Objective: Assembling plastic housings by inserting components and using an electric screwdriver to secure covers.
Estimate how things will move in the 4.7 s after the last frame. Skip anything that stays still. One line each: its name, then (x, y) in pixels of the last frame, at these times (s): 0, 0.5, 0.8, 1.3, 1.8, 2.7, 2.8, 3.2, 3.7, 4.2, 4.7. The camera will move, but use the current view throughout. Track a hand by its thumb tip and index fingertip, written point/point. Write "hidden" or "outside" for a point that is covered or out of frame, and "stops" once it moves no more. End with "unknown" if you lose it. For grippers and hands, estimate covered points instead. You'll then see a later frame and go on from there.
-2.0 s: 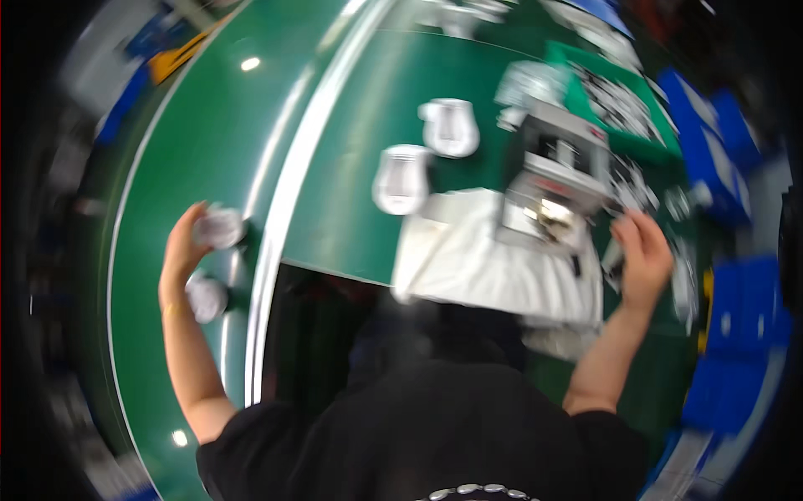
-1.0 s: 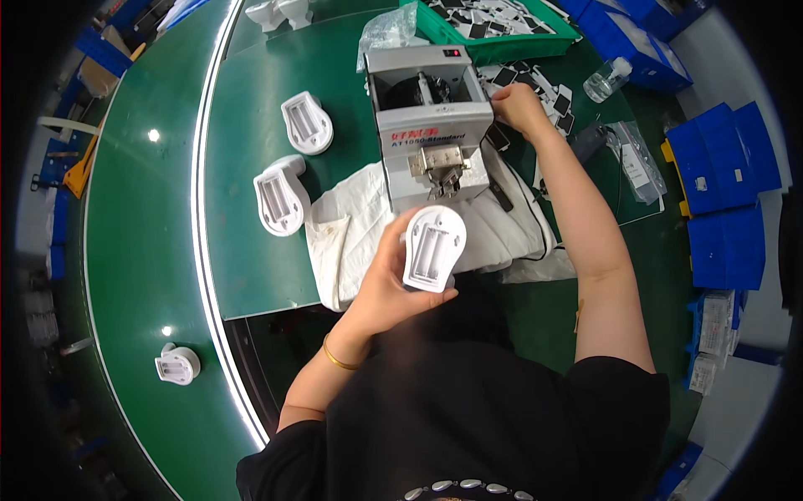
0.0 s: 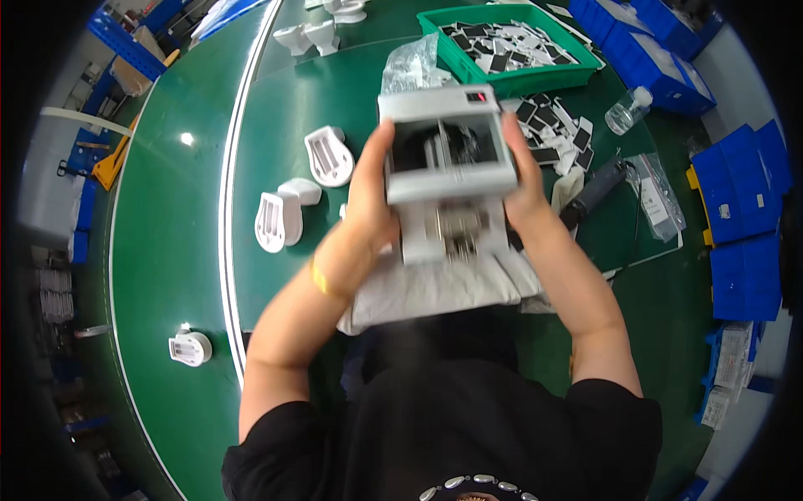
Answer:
white plastic toilet-shaped housing: (189, 348) (189, 348) (189, 348) (189, 348) (195, 322) (348, 337) (377, 324) (407, 318) (413, 313) (432, 318) (432, 315)
gray screw feeder machine: (448, 173) (450, 170) (440, 156) (443, 170) stops
white plastic battery cover: hidden hidden hidden hidden hidden (514, 204) (464, 276) (422, 320) (424, 315) (448, 311) (442, 315)
left hand: (387, 117)/(419, 115) (389, 129)/(420, 117) (386, 110)/(415, 110) (344, 196)/(325, 160) (209, 340)/(189, 304) (371, 375)/(324, 274) (396, 357)/(368, 266) (434, 356)/(407, 266) (439, 346)/(412, 264) (440, 329)/(426, 269) (450, 336)/(420, 260)
right hand: (513, 118)/(475, 103) (530, 128)/(484, 109) (501, 100)/(460, 96) (513, 103)/(510, 90) (565, 128)/(564, 121) (537, 202)/(531, 162) (490, 263)/(477, 231) (436, 310)/(421, 283) (431, 299)/(419, 256) (451, 298)/(453, 236) (587, 176)/(606, 181)

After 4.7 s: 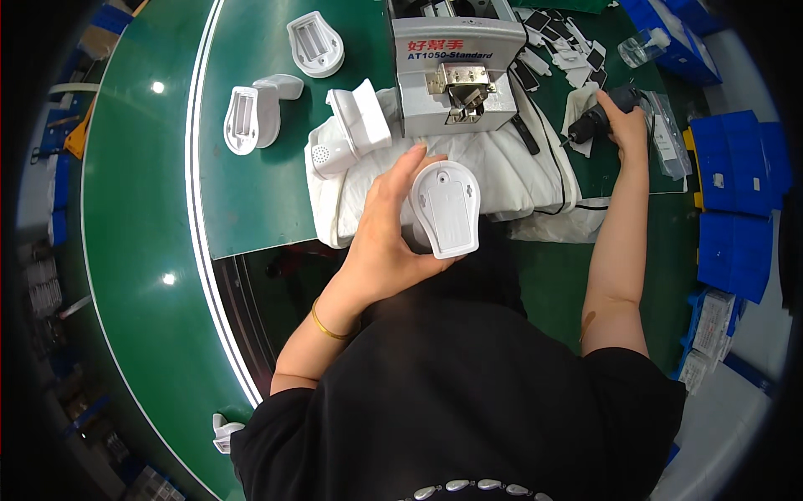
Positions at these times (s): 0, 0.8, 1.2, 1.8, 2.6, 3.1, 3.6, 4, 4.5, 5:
white plastic toilet-shaped housing: (445, 208) (445, 209) (448, 208) (448, 208) (448, 208) (440, 207) (454, 194) (445, 194) (434, 208) (436, 209)
dark gray electric screwdriver: (602, 115) (538, 12) (537, 2) (601, 142) (564, 124) (620, 81) (616, 124) (624, 123) stops
small white wiping cloth: (578, 109) (578, 109) (578, 109) (578, 109) (578, 109) (578, 109) (578, 109) (575, 121) (423, 244) (476, 226)
left hand: (456, 245)/(423, 145) (446, 249)/(461, 200) (455, 244)/(464, 198) (453, 246)/(462, 198) (452, 246)/(461, 198) (451, 245)/(457, 197) (457, 241)/(418, 146) (459, 241)/(410, 146) (449, 238)/(406, 163) (455, 238)/(408, 163)
right hand: (595, 94)/(613, 105) (498, 25)/outside outside (498, 127)/(522, 28) (463, 135)/(480, 58) (551, 79)/(579, 34) (614, 92)/(620, 100) (569, 119)/(574, 103) (460, 250)/(439, 246) (495, 242)/(477, 234)

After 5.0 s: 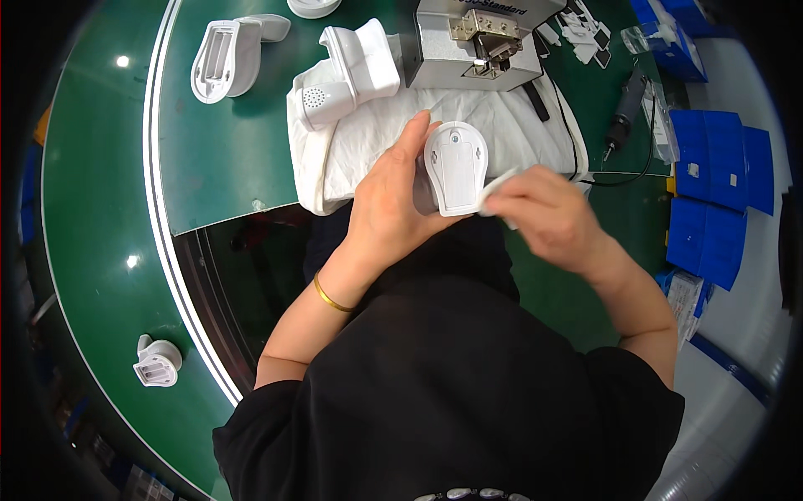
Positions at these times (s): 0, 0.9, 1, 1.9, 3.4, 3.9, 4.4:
white plastic toilet-shaped housing: (453, 169) (449, 171) (451, 168) outside hidden hidden hidden
white plastic toilet-shaped housing: (157, 362) (157, 362) (157, 362) (157, 362) (99, 280) (459, 138) (464, 152)
white plastic battery cover: hidden hidden hidden hidden hidden (545, 30) (563, 136)
small white wiping cloth: (497, 192) (434, 119) (488, 126) (638, 52) stops
left hand: (463, 204)/(422, 113) (458, 206)/(413, 113) (458, 205)/(414, 108) (240, 3)/outside (126, 285)/(100, 277) (487, 202)/(424, 81) (484, 196)/(445, 95)
right hand: (510, 211)/(496, 201) (460, 123)/(446, 112) (500, 124)/(486, 116) (546, 90)/outside (645, 70)/(639, 62) (541, 41)/(550, 37) (582, 124)/(585, 75)

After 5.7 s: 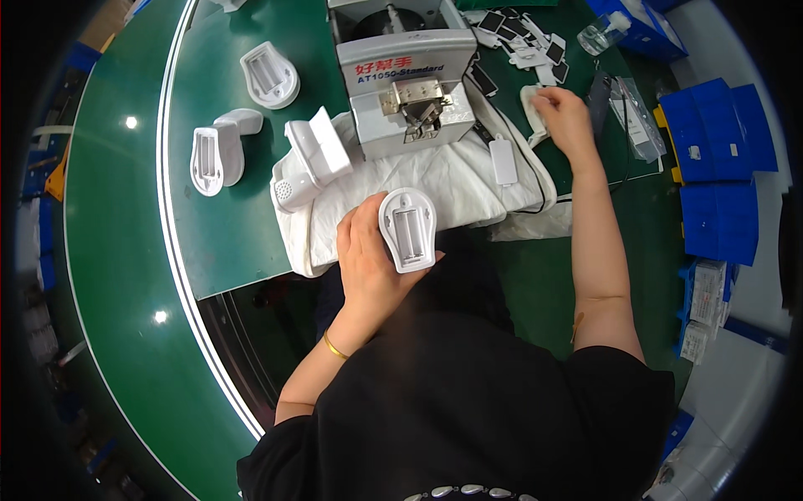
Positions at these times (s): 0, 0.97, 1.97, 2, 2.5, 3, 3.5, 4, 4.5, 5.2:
small white wiping cloth: (534, 115) (434, 228) (439, 222) (436, 222) (441, 210) (446, 227) (412, 244) (405, 247) (399, 221) (414, 202)
left hand: (427, 254)/(384, 196) (428, 243)/(381, 195) (431, 246)/(384, 191) (431, 246)/(384, 191) (433, 245)/(385, 190) (434, 245)/(383, 190) (428, 249)/(388, 192) (428, 246)/(390, 193) (419, 239)/(384, 195) (425, 247)/(388, 194)
right hand: (534, 100)/(538, 94) (439, 213)/(434, 202) (444, 207)/(440, 197) (439, 215)/(434, 205) (442, 203)/(438, 191) (451, 222)/(440, 212) (452, 248)/(436, 249) (422, 257)/(411, 252) (412, 232)/(400, 223) (424, 202)/(413, 194)

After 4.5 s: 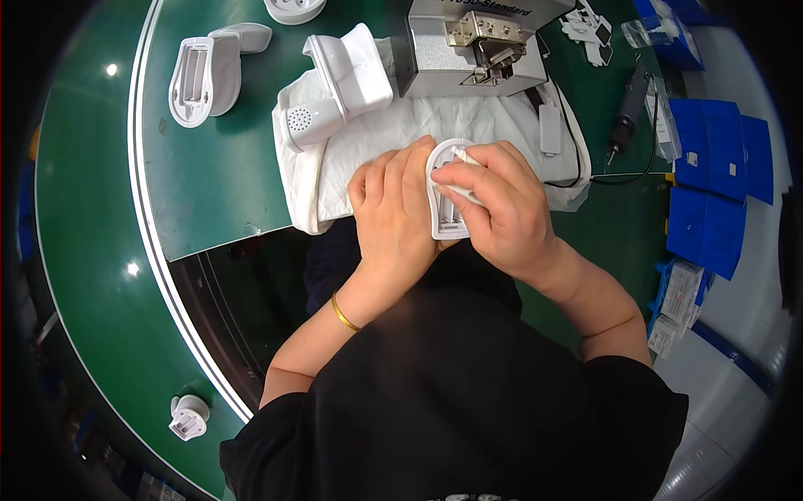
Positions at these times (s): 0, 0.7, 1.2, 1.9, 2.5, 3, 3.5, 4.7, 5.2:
white plastic toilet-shaped housing: (452, 188) (458, 188) (455, 186) (452, 187) (444, 184) (442, 186) (443, 186) (464, 172) (463, 181)
white plastic battery cover: (550, 128) (550, 128) (550, 128) (550, 128) (550, 128) (552, 144) (450, 195) (470, 185) (468, 193)
dark gray electric screwdriver: (630, 110) (630, 110) (630, 110) (630, 110) (630, 110) (630, 110) (630, 110) (621, 110) (668, 56)
small white wiping cloth: (462, 178) (480, 158) (467, 159) (524, 195) (590, 63) (603, 63) stops
left hand: (450, 198)/(424, 142) (455, 209)/(430, 141) (452, 209)/(427, 140) (454, 211)/(425, 141) (450, 214)/(421, 142) (438, 223)/(421, 145) (437, 220)/(423, 145) (470, 218)/(447, 120) (464, 227)/(476, 157)
right hand: (455, 191)/(449, 178) (472, 157)/(466, 147) (464, 158)/(458, 146) (511, 175)/(502, 163) (605, 51)/(610, 28) (546, 126)/(549, 97) (461, 172)/(446, 147) (619, 91)/(640, 97) unknown

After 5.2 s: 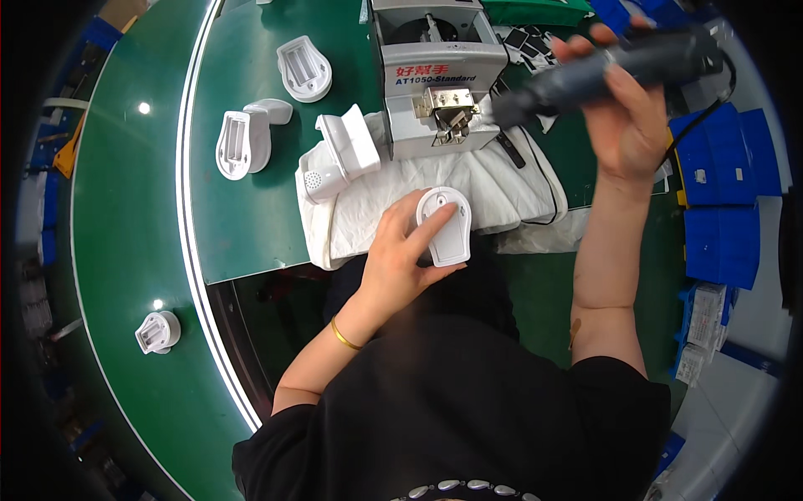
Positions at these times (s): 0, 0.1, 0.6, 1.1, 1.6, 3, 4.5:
white plastic toilet-shaped housing: (444, 225) (442, 227) (450, 226) (449, 222) (449, 222) (447, 220) (213, 24)
dark gray electric screwdriver: (609, 75) (560, 37) outside outside outside (555, 133) (588, 131)
left hand: (451, 265)/(449, 204) (449, 263)/(453, 209) (457, 265)/(464, 215) (460, 260)/(462, 209) (459, 259)/(463, 205) (446, 256)/(458, 209) (226, 36)/(212, 38)
right hand: (626, 82)/(628, 23) (542, 23)/outside (483, 36)/outside (438, 37)/outside (472, 2)/outside (466, 148)/(480, 95) (610, 112)/(619, 96)

